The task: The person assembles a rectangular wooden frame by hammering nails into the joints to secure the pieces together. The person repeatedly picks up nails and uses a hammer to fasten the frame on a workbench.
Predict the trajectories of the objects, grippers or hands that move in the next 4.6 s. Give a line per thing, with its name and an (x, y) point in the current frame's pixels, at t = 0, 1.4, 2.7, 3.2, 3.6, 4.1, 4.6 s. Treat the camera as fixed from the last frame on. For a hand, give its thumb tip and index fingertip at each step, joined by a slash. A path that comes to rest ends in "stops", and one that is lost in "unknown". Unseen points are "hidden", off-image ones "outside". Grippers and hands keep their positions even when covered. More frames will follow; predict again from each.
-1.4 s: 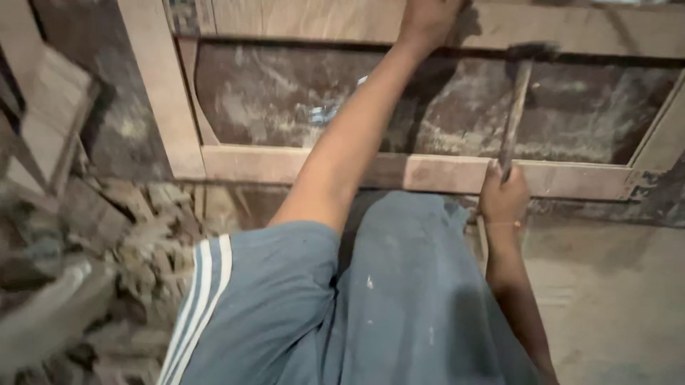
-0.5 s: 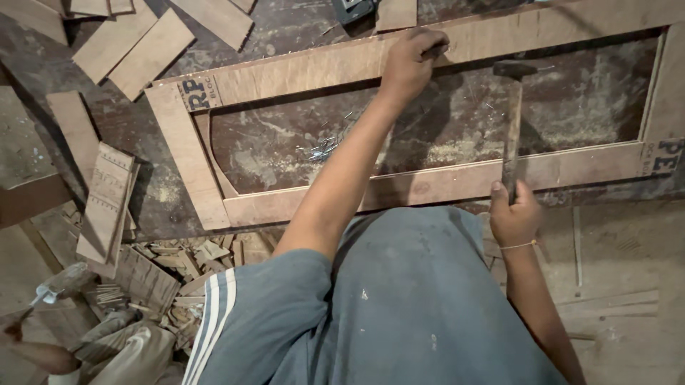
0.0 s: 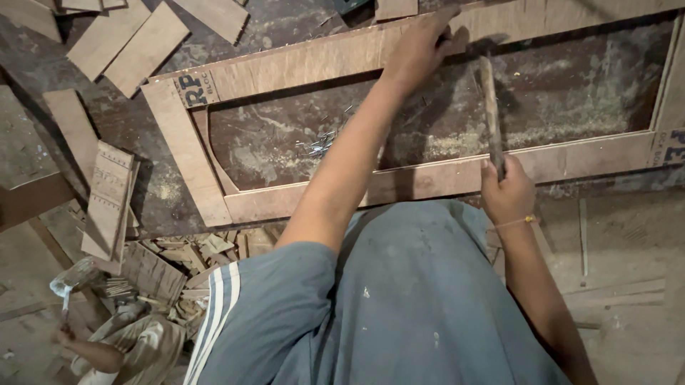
wooden-handled hammer: (491, 102) (568, 128) (518, 83) (526, 79) (506, 77) (410, 61) (398, 56)
small steel nail: hidden hidden hidden (331, 124) (346, 74) (359, 30) (361, 27)
right hand: (485, 161)/(495, 159) (498, 147)/(502, 152) (497, 145)/(505, 150) (502, 143)/(508, 151) (480, 147)/(486, 151) (440, 120)/(437, 84) (428, 117)/(416, 82)

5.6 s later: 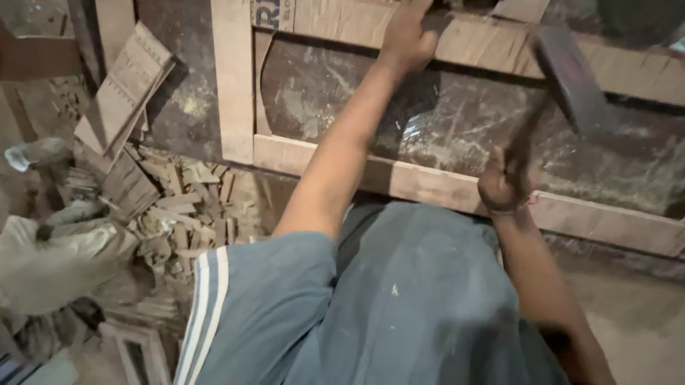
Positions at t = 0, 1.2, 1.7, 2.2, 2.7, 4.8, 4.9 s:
wooden-handled hammer: (541, 109) (499, 91) (520, 133) (516, 115) (451, 39) (419, 47) (402, 53)
small steel nail: hidden hidden hidden (381, 51) outside hidden hidden
left hand: (426, 33)/outside (442, 47)/(450, 16) (410, 138)/(409, 129) (380, 53)/(381, 43) outside outside outside
right hand: (495, 148)/(506, 136) (490, 159)/(504, 148) (501, 192)/(514, 185) (496, 175)/(509, 179) (470, 97)/(492, 106) (430, 92)/(426, 116) (426, 95)/(423, 119)

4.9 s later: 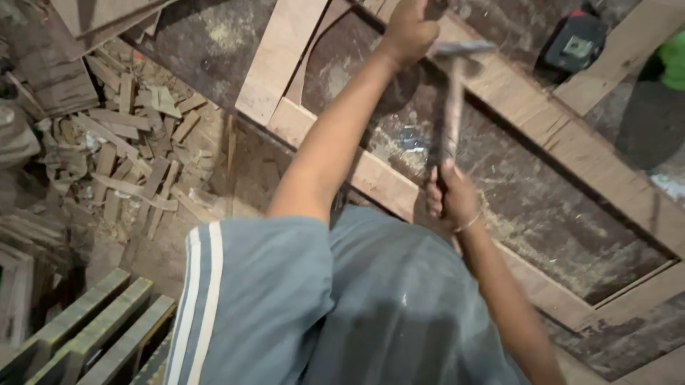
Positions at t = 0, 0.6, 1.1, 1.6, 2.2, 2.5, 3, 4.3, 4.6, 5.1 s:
wooden-handled hammer: (453, 109) (488, 91) (529, 103) (491, 119) (504, 163) (504, 145) (457, 35) (480, 47) (525, 138) (555, 168)
small steel nail: hidden hidden hidden hidden hidden (420, 16) outside hidden hidden hidden
right hand: (453, 158)/(439, 176) (470, 151)/(476, 166) (502, 152)/(507, 161) (482, 175)/(488, 186) (486, 213)/(491, 223) (490, 202)/(497, 210) (464, 102)/(479, 113) (477, 107)/(489, 116) (506, 195)/(516, 211) (522, 225)/(519, 237)

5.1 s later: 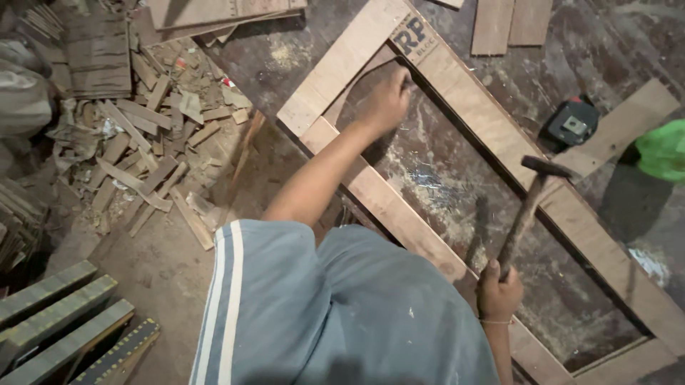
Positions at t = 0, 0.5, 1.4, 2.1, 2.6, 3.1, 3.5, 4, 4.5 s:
wooden-handled hammer: (524, 214) (483, 173) (473, 99) (552, 182) (493, 190) (517, 249) (495, 212) (488, 164) (483, 160)
small steel nail: (408, 80) (416, 53) hidden hidden hidden hidden hidden hidden hidden
small steel nail: hidden hidden hidden hidden hidden (419, 129) (462, 125) (470, 110) hidden
left hand: (408, 89)/(407, 83) (414, 56)/(416, 48) (408, 52)/(421, 27) (406, 49)/(416, 33) (405, 89)/(411, 77) (417, 133)/(417, 124) (459, 122)/(468, 115) (468, 110)/(471, 103) (473, 74)/(472, 65)
right hand: (492, 260)/(488, 271) (470, 219)/(474, 232) (456, 146)/(464, 152) (463, 149)/(466, 148) (472, 236)/(477, 250) (482, 289)/(477, 296) (474, 259)/(477, 257) (475, 213)/(483, 222) (470, 204)/(477, 220)

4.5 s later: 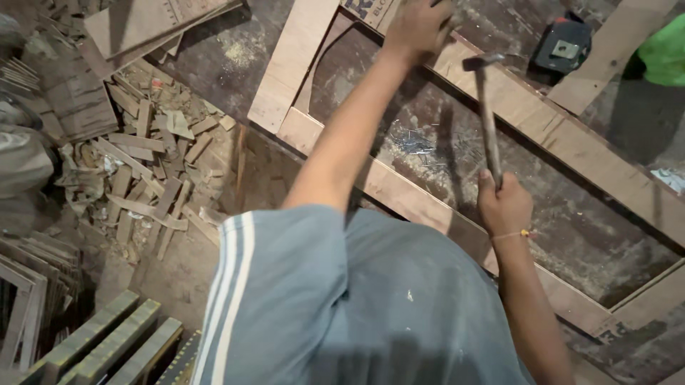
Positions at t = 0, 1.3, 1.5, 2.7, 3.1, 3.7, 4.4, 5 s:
wooden-handled hammer: (487, 118) (491, 134) (525, 165) (513, 197) (519, 182) (553, 203) (551, 201) (550, 250)
left hand: (453, 26)/(450, 16) (449, 14)/(440, 9) (455, 19)/(451, 6) (512, 126)/(533, 113) (510, 127)/(531, 110) (500, 114)/(524, 84) (501, 104)/(524, 80) (463, 178)/(477, 168)
right hand: (482, 170)/(495, 185) (480, 184)/(489, 193) (493, 216)/(496, 230) (489, 246)/(494, 254) (499, 232)/(505, 243) (517, 243)/(519, 252) (519, 233)/(521, 243) (506, 284)/(500, 298)

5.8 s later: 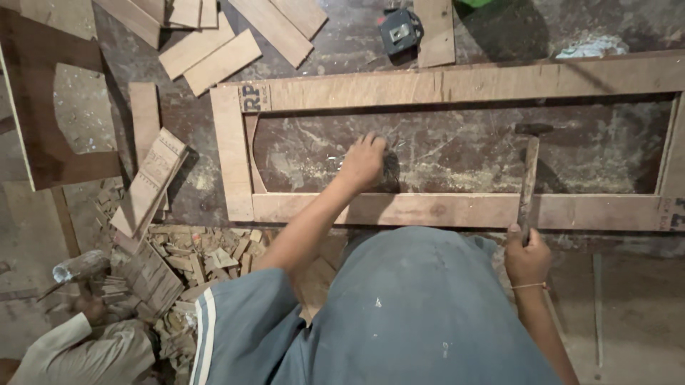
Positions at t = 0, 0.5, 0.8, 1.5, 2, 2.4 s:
wooden-handled hammer: (529, 176) (524, 182) (519, 181) (483, 126) (489, 118) (474, 119)
small steel nail: hidden hidden (409, 133) (452, 86) hidden hidden
left hand: (382, 153)/(382, 144) (390, 160)/(386, 156) (409, 134)/(411, 121) (451, 90)/(450, 82) (436, 82)/(443, 61) (437, 77)/(435, 59)
right hand: (512, 225)/(514, 235) (511, 228)/(516, 237) (506, 229)/(515, 231) (485, 172)/(497, 182) (487, 165)/(499, 169) (479, 164)/(494, 170)

